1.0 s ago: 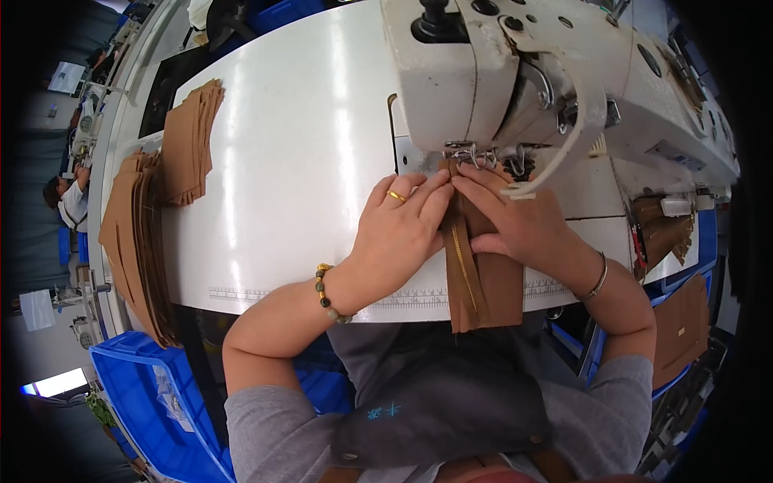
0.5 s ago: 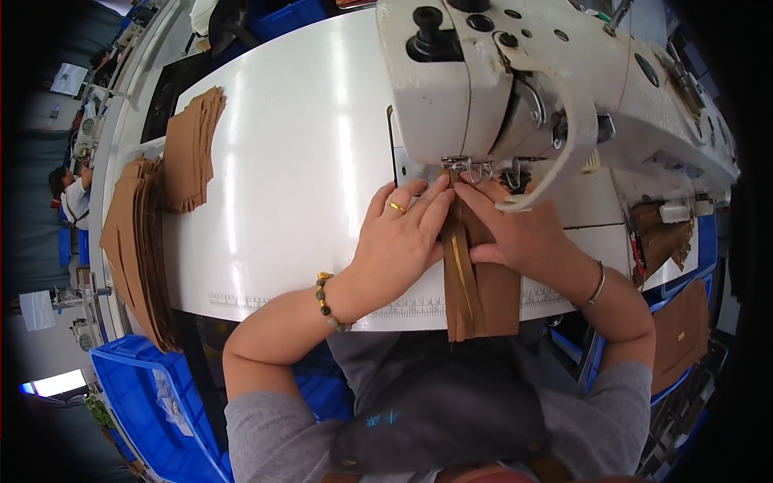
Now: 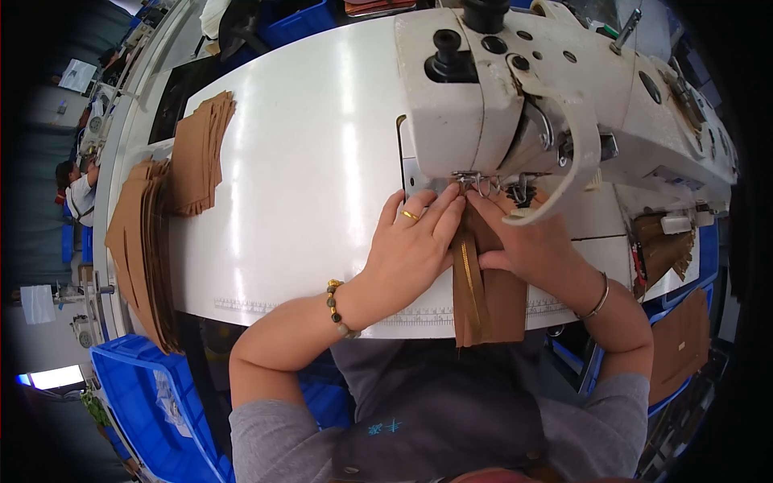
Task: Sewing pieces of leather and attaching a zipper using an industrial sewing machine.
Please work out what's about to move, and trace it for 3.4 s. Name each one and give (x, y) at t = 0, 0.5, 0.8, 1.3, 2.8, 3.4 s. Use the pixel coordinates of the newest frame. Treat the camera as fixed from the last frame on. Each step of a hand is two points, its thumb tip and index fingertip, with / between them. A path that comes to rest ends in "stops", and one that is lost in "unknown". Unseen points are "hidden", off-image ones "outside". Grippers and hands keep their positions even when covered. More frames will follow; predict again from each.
brown leather piece with gold zipper: (479, 272) (483, 268) (484, 268) (486, 263) (490, 250) (488, 254)
left hand: (445, 251)/(456, 197) (451, 251)/(461, 195) (453, 249)/(466, 195) (455, 245)/(467, 190) (456, 314)/(469, 280) (459, 328)/(473, 287)
right hand: (480, 265)/(472, 193) (487, 260)/(475, 194) (490, 261)/(473, 193) (490, 254)/(478, 193) (471, 331)/(468, 326) (483, 303)/(489, 279)

